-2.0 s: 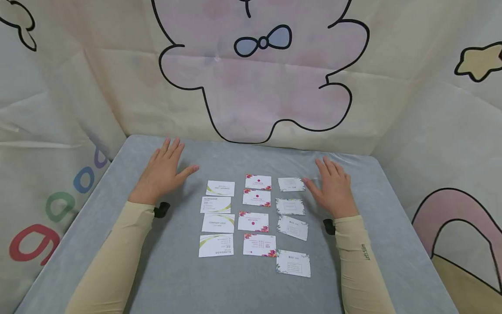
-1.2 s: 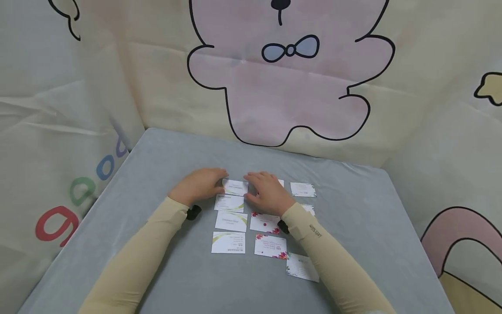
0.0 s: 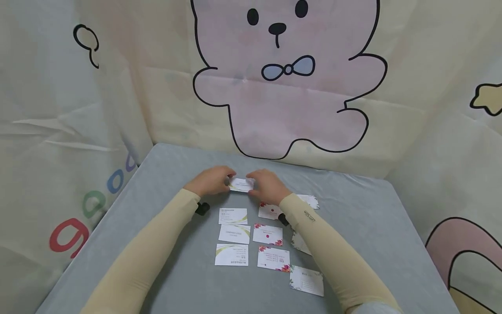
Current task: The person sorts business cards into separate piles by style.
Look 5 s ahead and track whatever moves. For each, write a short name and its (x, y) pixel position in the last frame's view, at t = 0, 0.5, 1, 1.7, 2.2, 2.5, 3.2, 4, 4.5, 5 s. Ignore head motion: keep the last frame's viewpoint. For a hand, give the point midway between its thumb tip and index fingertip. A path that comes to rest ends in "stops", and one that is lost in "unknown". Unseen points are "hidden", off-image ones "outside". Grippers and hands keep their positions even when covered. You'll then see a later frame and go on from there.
white business card with yellow curves: (233, 216) (233, 216) (233, 216) (233, 215) (233, 214) (236, 208) (240, 184) stops
left hand: (235, 182) (235, 181) (231, 195) (227, 217) (227, 217) (230, 207) (235, 182) (235, 182) (229, 220) (226, 232)
right hand: (251, 186) (251, 186) (246, 196) (243, 217) (243, 218) (245, 208) (250, 184) (250, 184) (243, 223) (244, 235)

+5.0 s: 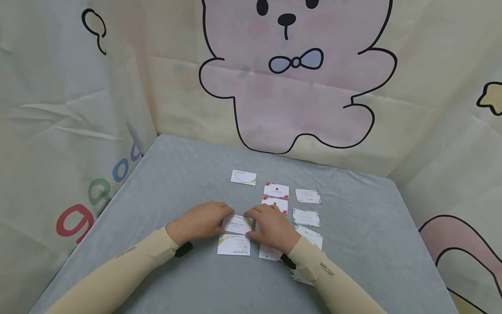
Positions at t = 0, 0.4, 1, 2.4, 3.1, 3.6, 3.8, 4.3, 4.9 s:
white business card with yellow curves: (237, 224) (237, 223) (237, 223) (243, 177) stops
left hand: (230, 224) (231, 225) (230, 223) (240, 174) (240, 176) (239, 178) (237, 193) (228, 243) (227, 243)
right hand: (248, 228) (249, 228) (249, 228) (253, 176) (254, 178) (254, 180) (254, 194) (245, 244) (246, 245)

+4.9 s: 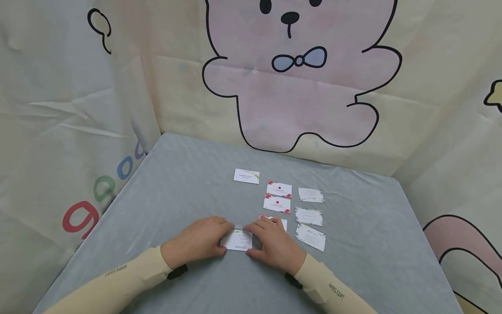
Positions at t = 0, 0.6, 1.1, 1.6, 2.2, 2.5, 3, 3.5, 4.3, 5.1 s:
white business card with yellow curves: (237, 240) (246, 194) (248, 175) (247, 176) (253, 173) stops
business card with red flowers: (279, 189) (279, 189) (279, 189) (279, 189) (279, 189) (290, 188) (291, 188) (278, 180) stops
left hand: (230, 241) (240, 194) (244, 174) (245, 175) (255, 177) (277, 188) (278, 186) (271, 179) (277, 193) (274, 203)
right hand: (249, 243) (255, 195) (256, 175) (256, 175) (269, 179) (292, 188) (291, 189) (285, 183) (290, 191) (289, 207)

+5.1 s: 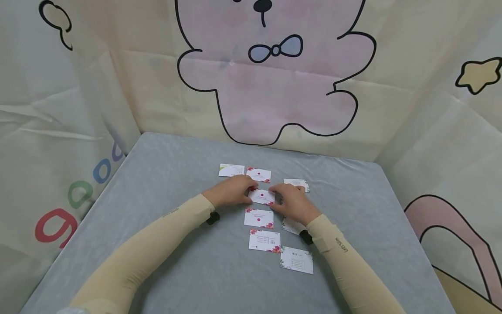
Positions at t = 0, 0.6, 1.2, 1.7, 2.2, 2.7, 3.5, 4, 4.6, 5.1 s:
business card with red flowers: (262, 196) (259, 177) (259, 175) (259, 174) (258, 174) (258, 174) (258, 174) (258, 174) hidden hidden
business card with red flowers: (259, 218) (259, 218) (259, 218) (259, 218) (259, 218) (259, 218) (259, 216) (258, 197) (259, 174) (259, 174)
left hand: (258, 197) (256, 176) (256, 172) (256, 172) (256, 176) (255, 212) (254, 216) (253, 195) (255, 171) (255, 172)
right hand: (273, 199) (270, 179) (269, 176) (268, 175) (270, 178) (272, 214) (270, 219) (267, 198) (268, 175) (269, 175)

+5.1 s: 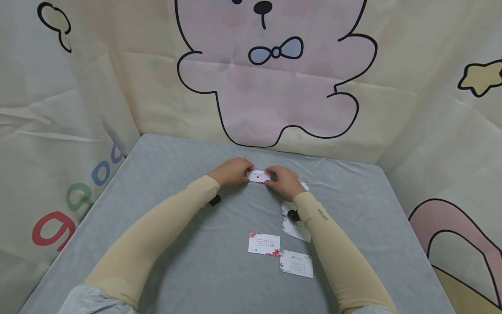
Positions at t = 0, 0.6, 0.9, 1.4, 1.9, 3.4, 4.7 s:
business card with red flowers: (264, 244) (264, 244) (264, 244) (264, 244) (264, 242) (263, 243) (261, 192)
left hand: (255, 174) (254, 181) (258, 211) (257, 242) (257, 242) (252, 247) (255, 193)
right hand: (269, 177) (272, 183) (273, 216) (275, 245) (273, 246) (271, 246) (270, 194)

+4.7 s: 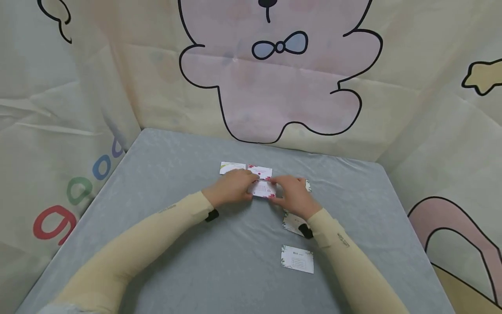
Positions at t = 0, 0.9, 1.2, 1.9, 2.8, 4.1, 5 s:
business card with red flowers: (263, 188) (263, 172) stops
business card with green leaves: (306, 184) (306, 184) (307, 185) (309, 187) (295, 180) (291, 181) hidden
business card with green leaves: (295, 206) (295, 206) (295, 206) (295, 206) (295, 206) (300, 206) (289, 182)
left hand: (257, 189) (258, 170) (260, 171) (296, 186) (286, 178) (296, 208) (285, 179)
right hand: (272, 191) (271, 173) (274, 173) (310, 187) (298, 181) (311, 209) (300, 185)

